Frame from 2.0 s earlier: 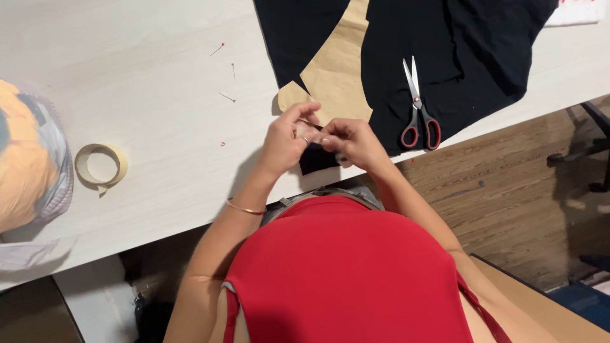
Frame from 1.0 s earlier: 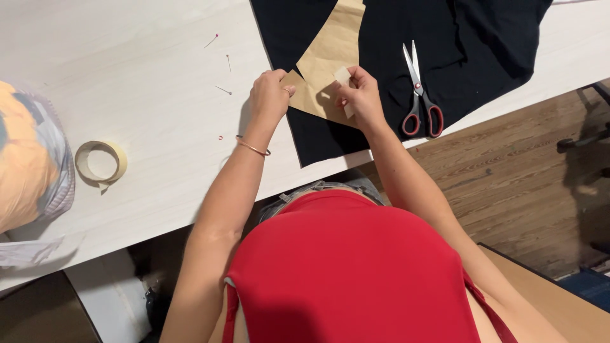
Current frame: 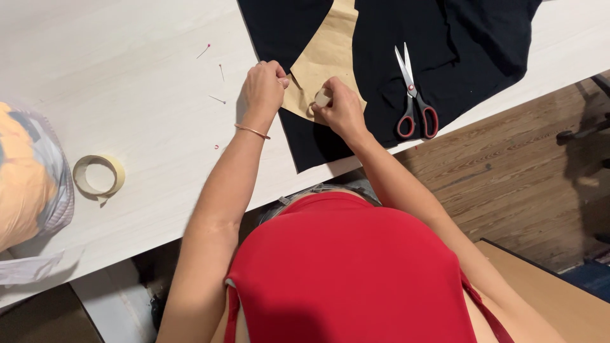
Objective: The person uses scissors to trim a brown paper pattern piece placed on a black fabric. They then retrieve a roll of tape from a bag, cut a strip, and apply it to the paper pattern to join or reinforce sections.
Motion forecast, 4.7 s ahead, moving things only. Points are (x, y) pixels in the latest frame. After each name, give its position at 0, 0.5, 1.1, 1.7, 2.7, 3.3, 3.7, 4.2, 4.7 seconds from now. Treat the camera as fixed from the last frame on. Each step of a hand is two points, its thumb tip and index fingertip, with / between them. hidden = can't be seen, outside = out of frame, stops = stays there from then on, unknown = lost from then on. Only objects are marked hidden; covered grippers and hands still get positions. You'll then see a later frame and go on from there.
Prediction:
brown paper pattern piece: (326, 63) (328, 62) (323, 64) (321, 69) (308, 38) outside outside (340, 31) (334, 13)
scissors with red and black handles: (412, 92) (412, 92) (412, 92) (412, 92) (412, 92) (420, 91) (416, 83) (423, 86) (425, 87)
long strip of masking tape: (322, 98) (321, 97) (321, 93) (336, 81) (399, 78) (415, 96) (419, 97) (437, 92) (393, 71)
left hand: (280, 79)/(282, 82) (287, 82)/(302, 72) (292, 87)/(297, 81) (291, 97)/(275, 77) (296, 15)/(300, 7) outside outside (322, 72)/(309, 51) (319, 43)/(309, 17)
right hand: (313, 108)/(325, 94) (315, 107)/(326, 95) (319, 102)/(318, 79) (333, 84)/(329, 70) (428, 86)/(420, 72) (429, 120)/(441, 97) (428, 120)/(437, 98) (446, 113)/(447, 105) (375, 117)/(369, 93)

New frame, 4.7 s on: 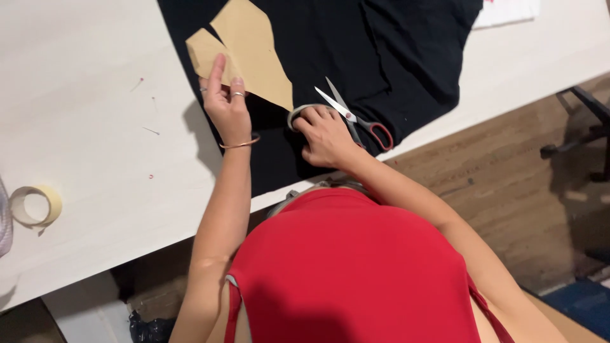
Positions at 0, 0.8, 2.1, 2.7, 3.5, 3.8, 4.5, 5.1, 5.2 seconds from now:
brown paper pattern piece: (244, 53) (230, 31) (270, 30) (272, 24) (263, 32) (262, 35) (273, 54) (284, 55) (284, 55)
scissors with red and black handles: (352, 118) (355, 124) (324, 73) (320, 72) (323, 79) (324, 80) (321, 74) (324, 71) (325, 71)
left hand: (235, 80)/(220, 57) (222, 30)/(184, 1) (280, 46)/(252, 10) (284, 44)/(245, 8) (285, 49)/(245, 17) (279, 48)/(249, 20) (287, 60)/(270, 35) (297, 66)/(281, 40) (297, 67)/(281, 40)
right hand: (306, 147)/(297, 125) (361, 158)/(366, 134) (335, 119)/(334, 68) (332, 117)/(334, 72) (335, 117)/(335, 79) (338, 118)/(336, 81) (326, 121)/(332, 76) (328, 117)/(336, 72) (328, 118)/(336, 72)

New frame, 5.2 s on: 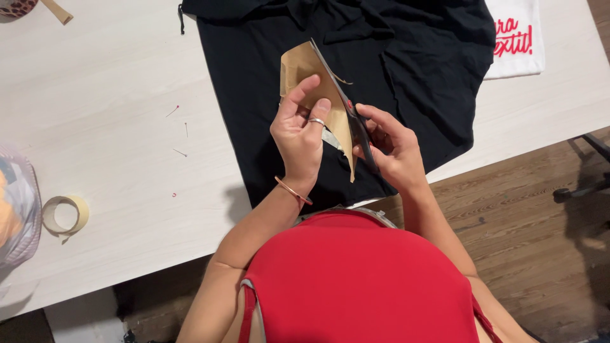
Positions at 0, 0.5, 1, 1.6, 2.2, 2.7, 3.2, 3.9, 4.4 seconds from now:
brown paper pattern piece: (316, 91) (302, 101) (255, 140) (246, 121) (248, 133) (263, 140) (249, 138) stops
scissors with red and black handles: (349, 107) (448, 91) (432, 107) stops
long strip of masking tape: (332, 139) (332, 139) (332, 139) (332, 139) (332, 139) (332, 139) (312, 130) (364, 127) (280, 148)
left hand: (324, 101)/(313, 78) (297, 100)/(281, 65) (244, 145)/(232, 126) (214, 154)/(191, 124) (224, 156)/(204, 124) (231, 157)/(216, 132) (254, 170)/(257, 159) (281, 182)/(288, 165) (276, 168)/(278, 157)
right hand: (349, 148)/(358, 108) (450, 120)/(456, 106) (328, 145)/(287, 155) (262, 138)/(280, 106) (260, 149)/(274, 123) (352, 129)/(352, 118) (313, 116)/(319, 130) (391, 107)/(388, 106) (282, 147)/(292, 109)

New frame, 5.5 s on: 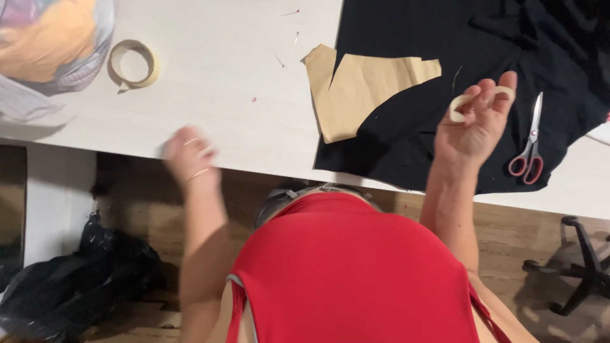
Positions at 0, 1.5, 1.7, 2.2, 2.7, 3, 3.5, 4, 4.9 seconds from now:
brown paper pattern piece: (355, 90) (355, 90) (355, 90) (363, 98) (364, 85) (374, 82) (376, 78) (380, 80) (378, 87)
long strip of masking tape: (472, 98) (386, 83) (395, 88) (415, 98) (394, 95) (414, 83) (409, 80) (398, 87) (409, 72)
left hand: (185, 130)/(191, 130) (372, 100)/(362, 114) (374, 112)/(365, 126) (316, 85)/(311, 76) (345, 90)/(347, 82) (362, 79)/(364, 84) (370, 67)/(366, 76) (372, 69)/(368, 77) (377, 100)/(386, 91)
right hand: (488, 89)/(512, 80) (376, 100)/(421, 63) (382, 106)/(427, 70) (402, 105)/(463, 72) (376, 102)/(431, 66) (395, 85)/(457, 38) (392, 82)/(467, 44) (386, 75)/(443, 44) (419, 53)/(461, 34)

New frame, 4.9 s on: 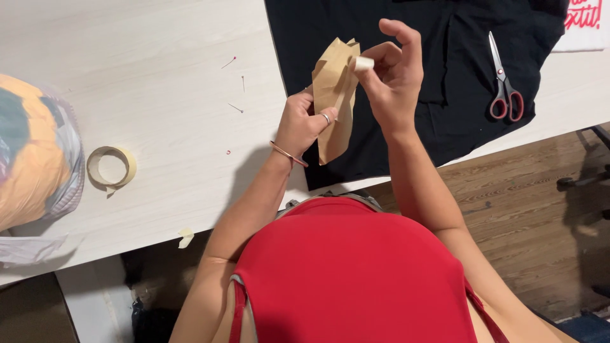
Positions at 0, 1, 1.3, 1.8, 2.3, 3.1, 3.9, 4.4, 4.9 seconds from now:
brown paper pattern piece: (334, 95) (331, 87) (334, 86) (338, 68) (324, 93) (314, 93) stops
long strip of masking tape: (351, 78) (349, 77) (354, 76) (372, 69) (337, 123) stops
left hand: (336, 110)/(341, 98) (322, 104)/(326, 88) (336, 105)/(324, 73) (289, 75)/(313, 78) (296, 128)/(308, 124) (343, 150)/(326, 139) (335, 157)/(332, 133) (328, 151)/(327, 128) (330, 154)/(327, 127)
right hand: (352, 59)/(381, 28) (370, 39)/outside (379, 38)/(415, 6) (399, 80)/(392, 84) (387, 121)/(379, 112) (360, 68)/(377, 47) (346, 113)/(358, 59) (348, 114)/(352, 79) (351, 114)/(352, 76)

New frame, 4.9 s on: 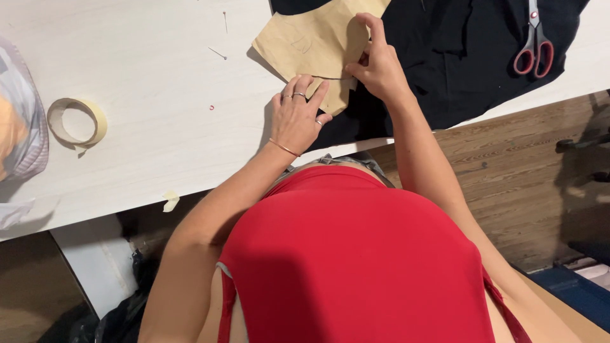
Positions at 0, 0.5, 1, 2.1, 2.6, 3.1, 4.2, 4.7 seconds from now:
brown paper pattern piece: (315, 46) (315, 47) (318, 47) (321, 46) (325, 48) (326, 49) (326, 49) (331, 48)
left hand: (328, 116)/(325, 85) (327, 116)/(326, 82) (326, 107)/(331, 79) (328, 101)/(339, 88) (331, 111)/(332, 86) (330, 105)/(338, 92) (330, 105)/(320, 78) (285, 66)/(267, 52)
right hand: (353, 70)/(357, 21) (353, 72)/(358, 22) (353, 76)/(359, 24) (350, 68)/(364, 23) (354, 80)/(363, 31) (355, 86)/(360, 32) (346, 85)/(370, 57) (333, 95)/(326, 84)

